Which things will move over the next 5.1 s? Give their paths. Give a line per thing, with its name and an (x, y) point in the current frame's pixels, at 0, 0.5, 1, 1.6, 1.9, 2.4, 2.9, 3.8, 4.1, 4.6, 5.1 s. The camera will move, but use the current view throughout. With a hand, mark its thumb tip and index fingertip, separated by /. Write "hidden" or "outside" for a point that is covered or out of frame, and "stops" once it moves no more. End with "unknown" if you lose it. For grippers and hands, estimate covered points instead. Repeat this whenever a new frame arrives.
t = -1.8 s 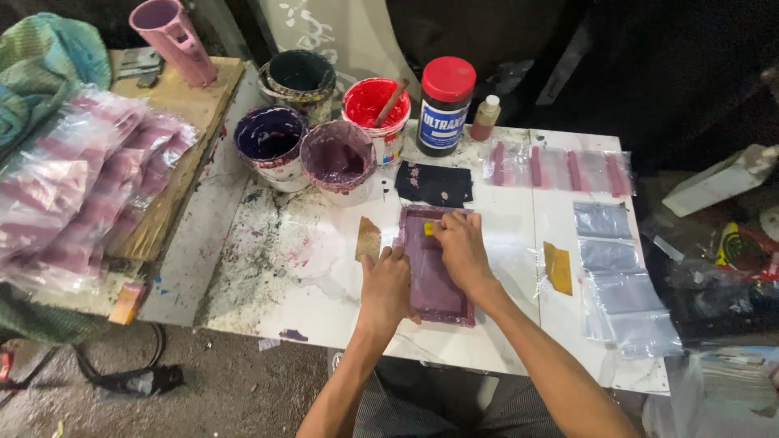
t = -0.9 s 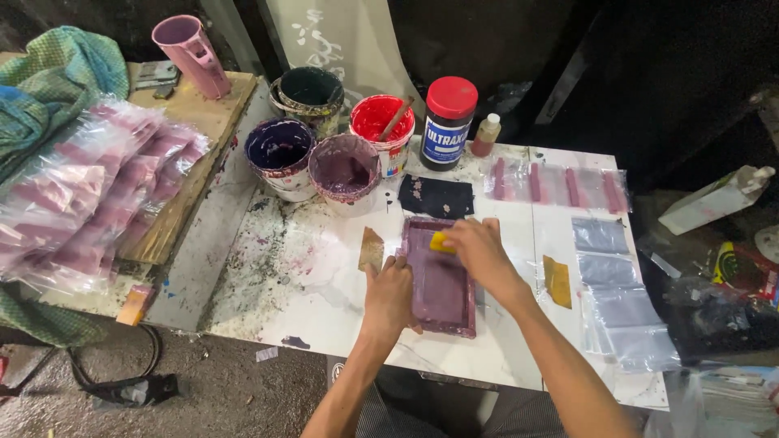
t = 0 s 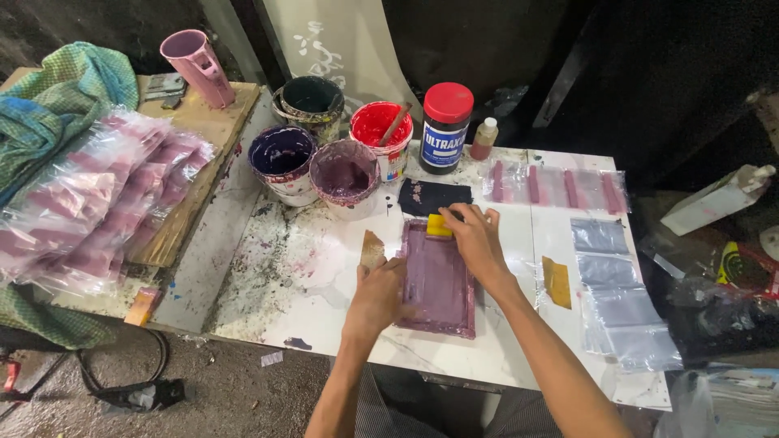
purple ink-stained screen printing frame: (436, 279) (436, 279) (434, 277) (434, 277) (434, 277) (435, 276) (435, 275) (487, 283) (479, 285) stops
small yellow squeegee: (439, 225) (484, 230) stops
left hand: (413, 318)/(406, 275) (372, 285)/(384, 277) (365, 288)/(385, 278) (371, 288)/(386, 285) (374, 286)/(385, 287) (373, 284)/(383, 290) (378, 286)/(386, 292) (367, 285)/(382, 293) stops
right hand: (450, 223)/(439, 215) (471, 286)/(477, 269) (464, 305)/(471, 278) (466, 305)/(472, 276) (466, 305)/(473, 276) (467, 305)/(474, 276) (466, 302)/(473, 275) (522, 312)/(528, 286) (515, 314)/(520, 289) stops

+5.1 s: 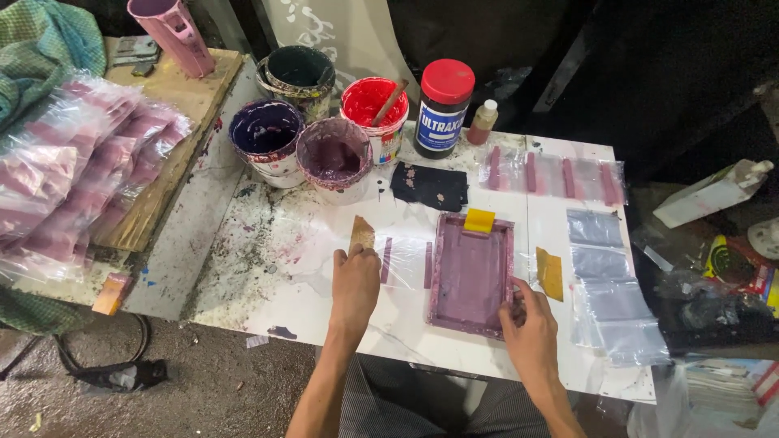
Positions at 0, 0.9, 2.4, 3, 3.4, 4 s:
left hand: (357, 272)/(372, 277) (358, 271)/(371, 276) (355, 272)/(372, 275) (359, 270)/(375, 276) (415, 273)/(422, 262) (453, 333)/(440, 277)
right hand: (505, 307)/(511, 279) (505, 307)/(511, 280) (506, 305)/(511, 278) (504, 305)/(512, 279) (531, 279)/(532, 263) (484, 222)/(480, 213)

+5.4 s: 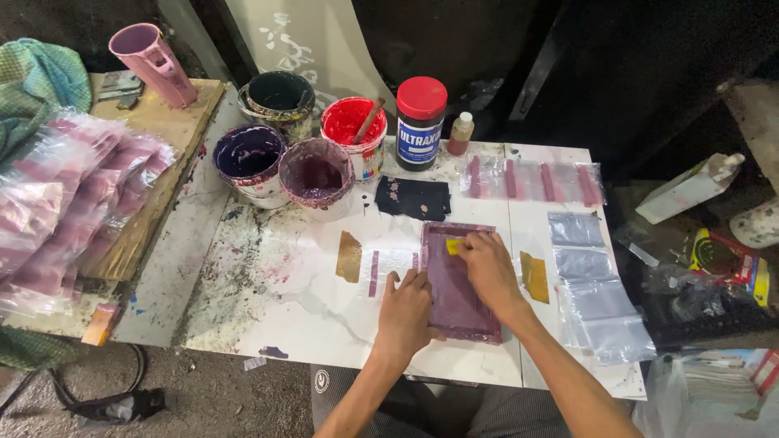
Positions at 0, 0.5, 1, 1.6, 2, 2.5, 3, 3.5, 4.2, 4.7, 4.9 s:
small yellow squeegee: (458, 246) (463, 296) (450, 236) (447, 321) (465, 240) (463, 300) (464, 248) (466, 246) (457, 318) (460, 235) (456, 248)
right hand: (462, 252)/(458, 254) (473, 306)/(458, 304) (453, 238)/(447, 242) (445, 337)/(444, 327) (471, 241)/(465, 246) (482, 317)/(462, 299) (477, 256)/(461, 248) (482, 254)/(465, 253) (477, 326)/(458, 323) (472, 242)/(457, 234) (464, 250)/(455, 252)

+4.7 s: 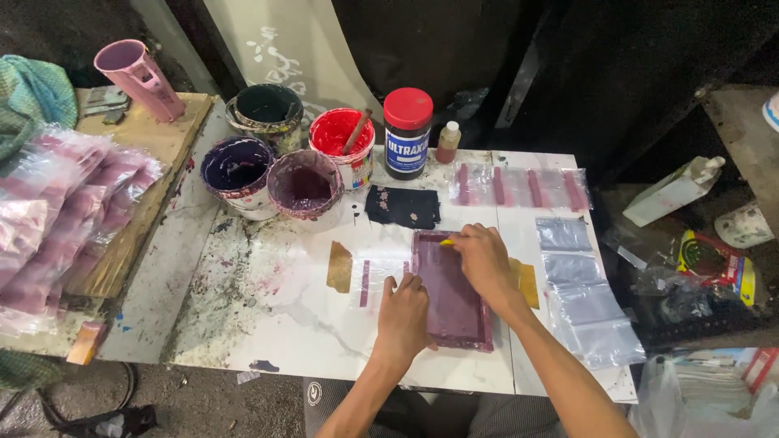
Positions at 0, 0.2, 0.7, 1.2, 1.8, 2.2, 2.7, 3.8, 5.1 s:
small yellow squeegee: (450, 242) (447, 254) (449, 329) (450, 256) (453, 302) (450, 264) (450, 246) (456, 247) (455, 239)
left hand: (438, 347)/(418, 305) (433, 351)/(419, 302) (435, 351)/(421, 301) (434, 351)/(420, 302) (438, 347)/(418, 306) (434, 352)/(420, 302) (434, 352)/(421, 303) (433, 350)/(421, 301) (379, 304)/(386, 298)
right hand: (462, 248)/(447, 241) (454, 257)/(445, 259) (460, 326)/(450, 340) (458, 258)/(450, 260) (477, 313)/(449, 305) (452, 269)/(446, 272) (459, 248)/(451, 251) (457, 248)/(448, 244) (494, 314)/(495, 293)

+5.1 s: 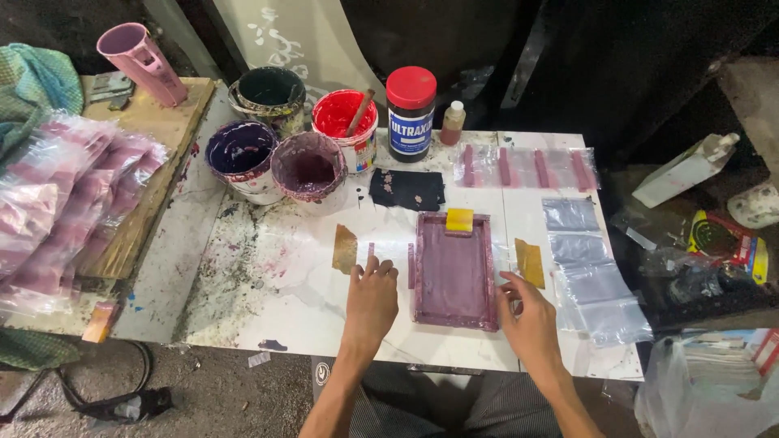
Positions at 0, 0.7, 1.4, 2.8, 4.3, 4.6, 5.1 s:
purple ink-stained screen printing frame: (454, 270) (453, 271) (453, 270) (503, 263) (497, 268) stops
right hand: (499, 294)/(500, 273) (486, 301)/(492, 274) (487, 302)/(493, 273) (542, 290)/(543, 266) (536, 300)/(538, 274) stops

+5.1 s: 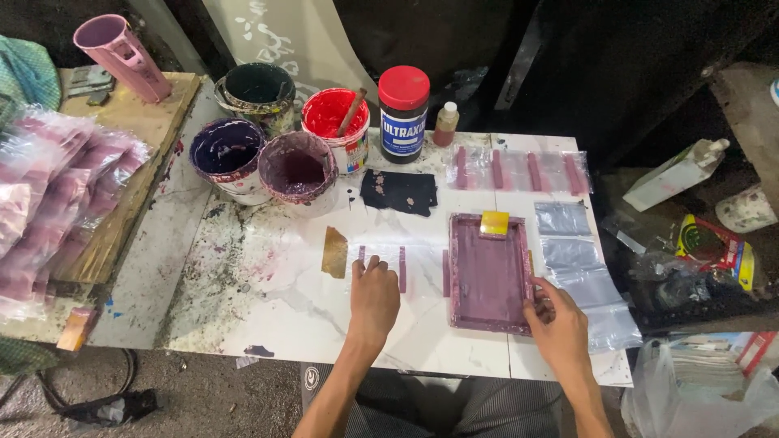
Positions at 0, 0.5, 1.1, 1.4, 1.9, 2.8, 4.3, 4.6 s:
small yellow squeegee: (494, 223) (494, 223) (494, 223) (494, 223) (497, 223) (493, 250) (490, 240) (483, 234)
left hand: (382, 283)/(388, 293) (383, 282)/(387, 293) (383, 275)/(391, 280) (445, 284)/(444, 281) (479, 339)/(464, 274) (470, 330)/(458, 280) (469, 333)/(460, 290) (471, 332)/(461, 287)
right hand: (528, 306)/(531, 278) (527, 304)/(530, 278) (529, 303)/(532, 276) (534, 288)/(540, 265) (504, 225)/(495, 207) (496, 259)/(486, 254) (500, 246)/(489, 250) (487, 240)/(482, 246)

